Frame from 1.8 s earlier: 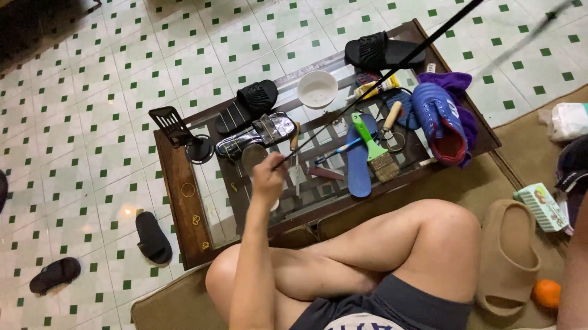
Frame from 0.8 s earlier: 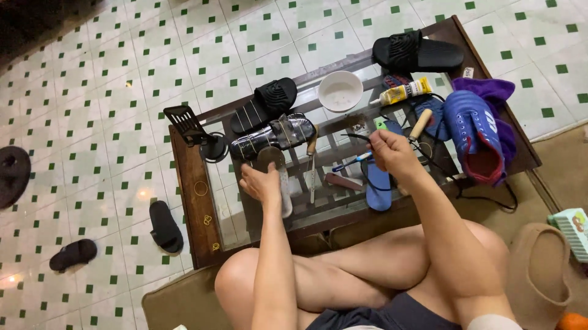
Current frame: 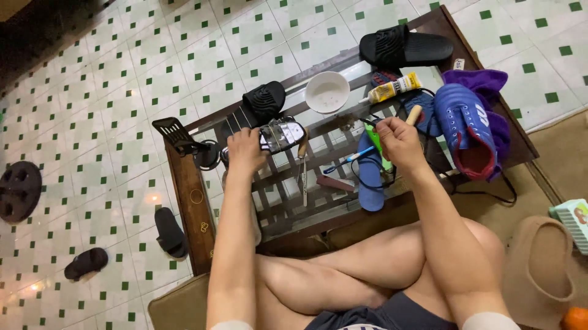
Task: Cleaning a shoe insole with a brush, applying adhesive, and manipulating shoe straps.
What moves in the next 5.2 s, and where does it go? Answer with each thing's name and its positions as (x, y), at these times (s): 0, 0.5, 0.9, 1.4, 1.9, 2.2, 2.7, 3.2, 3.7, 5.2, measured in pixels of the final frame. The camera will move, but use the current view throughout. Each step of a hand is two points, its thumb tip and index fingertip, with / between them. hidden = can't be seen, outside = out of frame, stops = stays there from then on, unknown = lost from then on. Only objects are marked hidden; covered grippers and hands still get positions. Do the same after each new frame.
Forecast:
glossy black sandal with rubber bands: (267, 140) (260, 138) (264, 142) (281, 141) (319, 170) (319, 188) (329, 191) (329, 197) (328, 200) (331, 164)
black shoelace: (439, 172) (440, 174) (440, 173) (440, 166) (441, 166) (432, 164) (435, 156) (434, 154) stops
white perforated insole: (255, 199) (243, 211) stops
left hand: (266, 158)/(254, 131) (250, 156)/(242, 131) (252, 162)/(245, 139) (289, 172)/(262, 139) (312, 187)/(315, 164) (321, 181)/(314, 172) (335, 196)/(332, 182) (336, 204)/(333, 185) (336, 208)/(331, 189) (320, 158)/(327, 154)
right hand: (380, 124)/(374, 132) (388, 119)/(382, 126) (385, 120)/(379, 128) (367, 130)/(365, 139) (361, 177)/(365, 183) (360, 187)/(366, 192) (368, 169)/(364, 171) (363, 173)/(355, 161) (356, 178)/(351, 171) (342, 162)/(342, 165)

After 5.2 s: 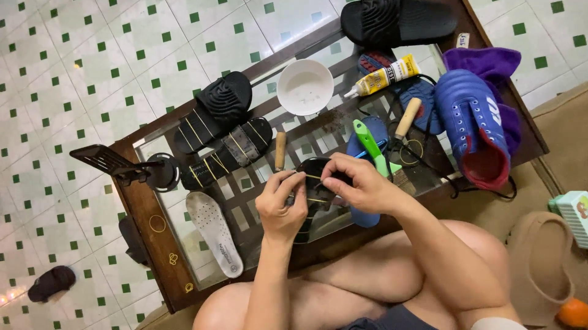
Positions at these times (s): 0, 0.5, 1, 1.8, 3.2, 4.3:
left hand: (299, 177)/(306, 174) (286, 180)/(308, 177) (287, 178)/(301, 180) (304, 175)/(309, 175) (300, 178)/(299, 185) (311, 170)/(302, 159)
right hand: (326, 181)/(325, 184) (326, 187)/(328, 190) (322, 172)/(323, 172) (313, 174)/(318, 177) (331, 162)/(337, 168) (317, 193)/(321, 193)

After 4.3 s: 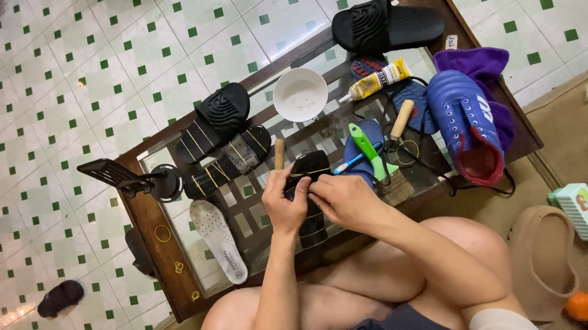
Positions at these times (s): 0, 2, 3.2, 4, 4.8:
glossy black sandal with rubber bands: (311, 200) outside (269, 228) (283, 224) (282, 234)
black shoelace: (430, 169) (387, 282) hidden (307, 227) hidden
left hand: (306, 174)/(296, 163) outside (231, 212)/(256, 200) (261, 199)/(252, 197) (270, 204)/(268, 211)
right hand: (312, 196)/(317, 196) outside (261, 211)/(262, 208) (289, 193)/(291, 196) (271, 203)/(265, 201)

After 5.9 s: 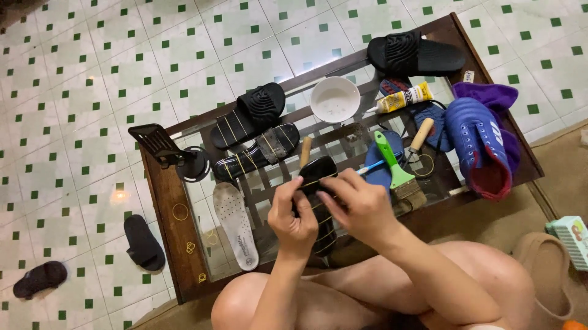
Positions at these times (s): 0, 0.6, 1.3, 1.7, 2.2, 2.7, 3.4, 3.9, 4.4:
glossy black sandal with rubber bands: (320, 206) (320, 193) (341, 218) (338, 217) (330, 211) (330, 209) (333, 210) (333, 211) (327, 209)
black shoelace: hidden hidden (364, 186) (334, 197) hidden hidden hidden hidden hidden
left hand: (294, 191)/(301, 174) (291, 188)/(306, 187) (324, 196)/(333, 186) (325, 190)/(329, 187) (321, 191)/(328, 193) (311, 202)/(309, 184) (319, 208)/(318, 189) (321, 208)/(321, 191) (318, 204)/(314, 189)
right hand: (321, 194)/(321, 182) (345, 209)/(342, 206) (396, 144)/(382, 166) (336, 180)/(338, 195) (319, 192)/(315, 192) (332, 201)/(330, 195) (329, 203)/(330, 201) (329, 202)/(330, 200) (330, 195)/(331, 189)

